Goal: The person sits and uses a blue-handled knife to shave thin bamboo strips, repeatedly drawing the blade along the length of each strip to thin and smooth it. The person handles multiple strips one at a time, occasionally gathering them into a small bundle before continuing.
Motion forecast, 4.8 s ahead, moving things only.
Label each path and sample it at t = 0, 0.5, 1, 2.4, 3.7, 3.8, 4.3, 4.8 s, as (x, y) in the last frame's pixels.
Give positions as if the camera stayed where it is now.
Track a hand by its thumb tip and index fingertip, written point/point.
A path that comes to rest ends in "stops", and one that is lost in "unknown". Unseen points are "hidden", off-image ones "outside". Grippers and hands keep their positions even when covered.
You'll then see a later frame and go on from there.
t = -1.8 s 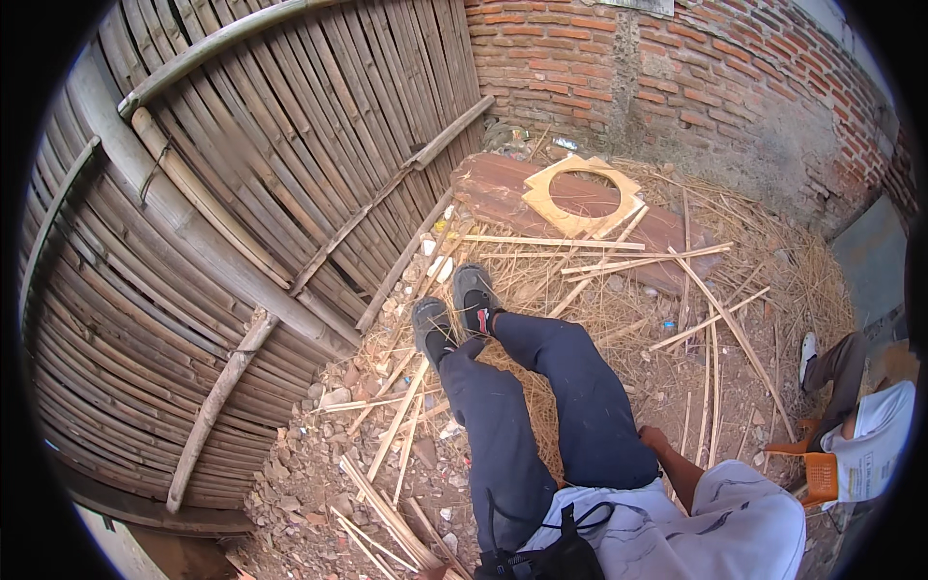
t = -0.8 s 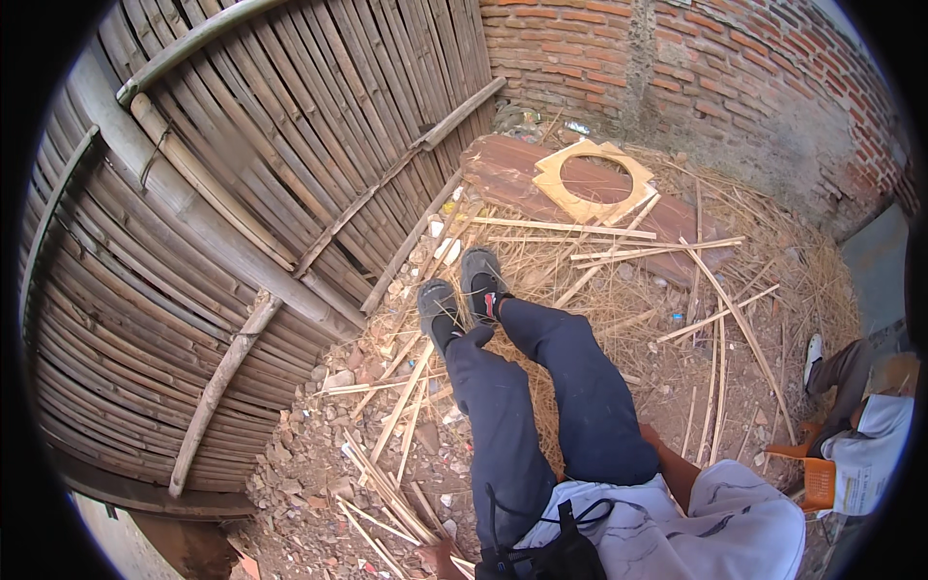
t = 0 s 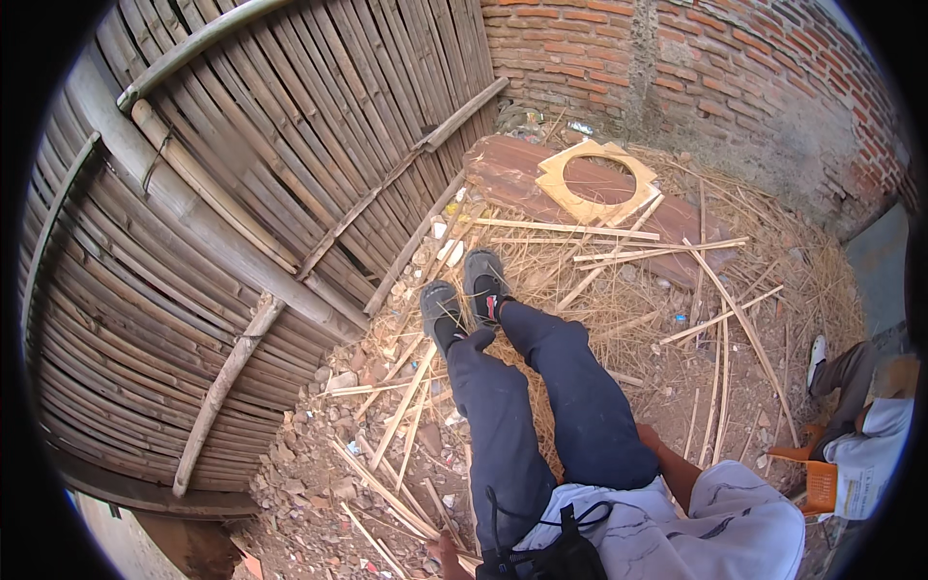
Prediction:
bundle of bamboo strips: (397, 505) (403, 508) (338, 533) (567, 302) (563, 295) (562, 295) (527, 301) (540, 306)
left hand: (445, 530)/(439, 532) (441, 537)/(419, 539) (414, 537)/(391, 535) (526, 384)/(527, 355) (511, 395)/(508, 366) (510, 395)/(507, 366) (496, 387)/(484, 347) (495, 393)/(486, 353)
right hand: (621, 436)/(625, 434) (623, 434)/(627, 433) (613, 435)/(617, 432) (625, 263)/(613, 237) (620, 275)/(612, 253) (620, 273)/(609, 249) (618, 286)/(624, 258) (616, 273)/(611, 259)

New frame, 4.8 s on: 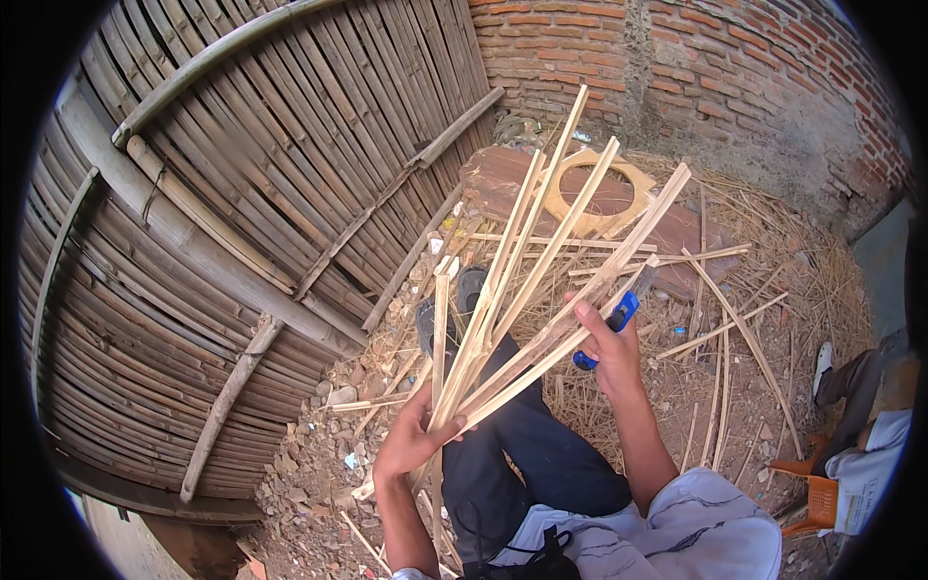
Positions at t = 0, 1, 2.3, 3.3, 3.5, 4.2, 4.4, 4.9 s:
blue-handled knife: (619, 315) (562, 260) (718, 189) (552, 300) (547, 322) (654, 272) (688, 264) (655, 318)
bundle of bamboo strips: (497, 342) (412, 363) (376, 453) stops
brown-streaked bamboo strip: (577, 304) (479, 332) (479, 246) (410, 326) (407, 333) (290, 333) (237, 381) (315, 362)
left hand: (466, 420)/(458, 381) (400, 460)/(382, 431) (390, 391)/(414, 328) (334, 346)/(343, 329) (323, 339)/(333, 324) (232, 367)/(237, 352) (196, 401)/(190, 384) (351, 438)/(338, 433)
right hand: (581, 303)/(580, 287) (522, 264)/(518, 267) (701, 147)/(671, 147) (516, 315)/(506, 322) (514, 341)/(505, 346) (646, 276)/(652, 262) (680, 272)/(687, 262) (645, 321)/(648, 313)

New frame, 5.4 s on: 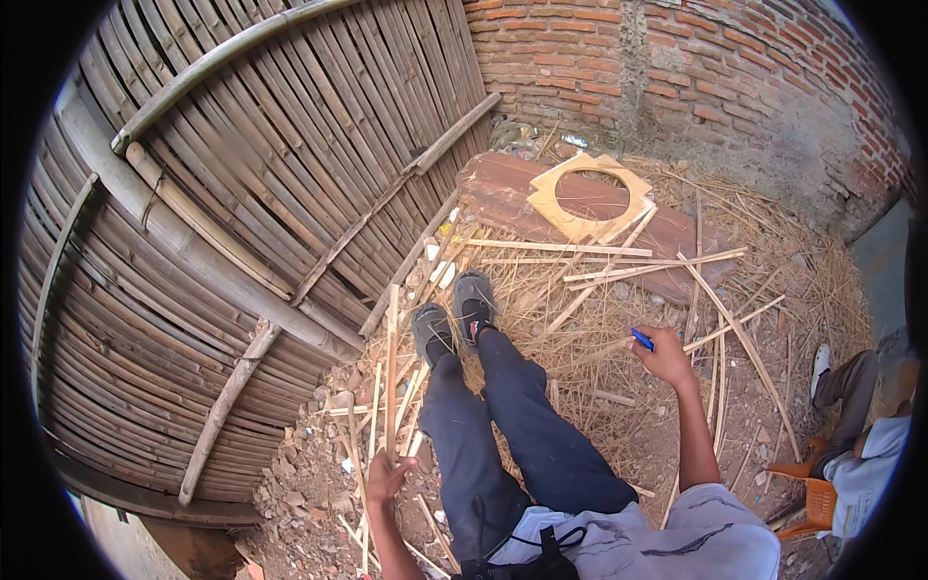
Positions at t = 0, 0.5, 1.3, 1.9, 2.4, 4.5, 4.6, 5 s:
blue-handled knife: (639, 339) (640, 342) (649, 346) (617, 268) (583, 223) (532, 313) (529, 317) (523, 324)
brown-streaked bamboo strip: (392, 413) (269, 389) (348, 434) (422, 307) (506, 296) (490, 365) stops
left hand: (416, 459)/(404, 461) (317, 467)/(313, 472) (354, 455)/(355, 469) (404, 411)/(422, 427) (440, 446)/(454, 453) (488, 385)/(483, 365) (490, 383)/(484, 363) (495, 381)/(484, 361)
right hand: (630, 346)/(634, 334) (630, 350)/(634, 340) (639, 352)/(643, 341) (588, 274)/(584, 241) (539, 234)/(533, 232) (528, 325)/(534, 303) (526, 330)/(532, 308) (522, 337)/(528, 315)

